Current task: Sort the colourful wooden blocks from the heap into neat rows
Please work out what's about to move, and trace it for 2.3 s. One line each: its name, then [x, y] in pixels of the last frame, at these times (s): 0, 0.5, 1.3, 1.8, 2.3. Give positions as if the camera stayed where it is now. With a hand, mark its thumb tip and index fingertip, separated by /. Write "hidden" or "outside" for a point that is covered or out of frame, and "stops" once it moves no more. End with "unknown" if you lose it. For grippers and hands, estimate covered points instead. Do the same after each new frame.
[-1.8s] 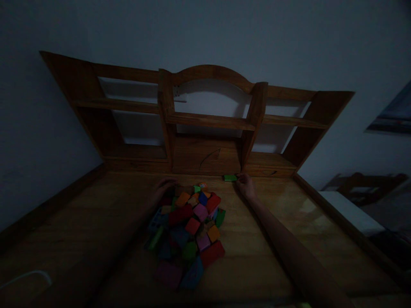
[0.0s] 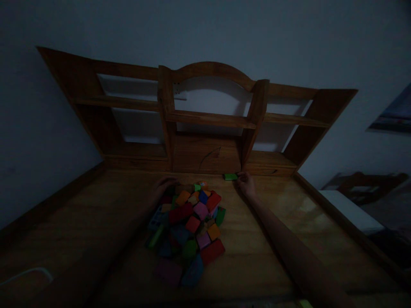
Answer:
right hand: [238, 181]/[238, 175] [237, 180]/[238, 176] [240, 177]/[238, 175] [214, 175]/[213, 175] [200, 187]/[196, 185]

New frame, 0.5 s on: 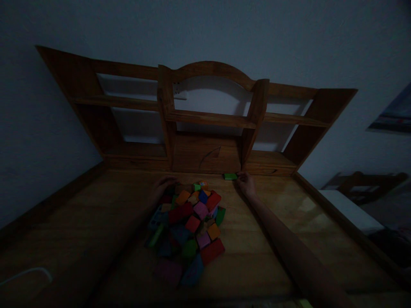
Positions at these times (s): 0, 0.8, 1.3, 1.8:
right hand: [237, 180]/[238, 176] [239, 177]/[238, 175] [214, 175]/[213, 175] [200, 187]/[196, 185]

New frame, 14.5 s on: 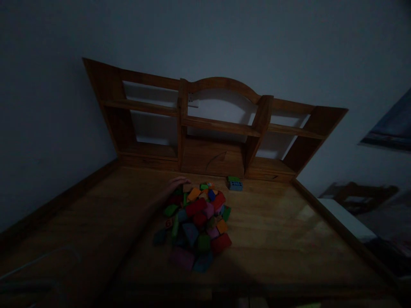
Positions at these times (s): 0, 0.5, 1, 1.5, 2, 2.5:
long dark red wooden block: [196, 207] [196, 207] [194, 210] [194, 211] [222, 194] [242, 193]

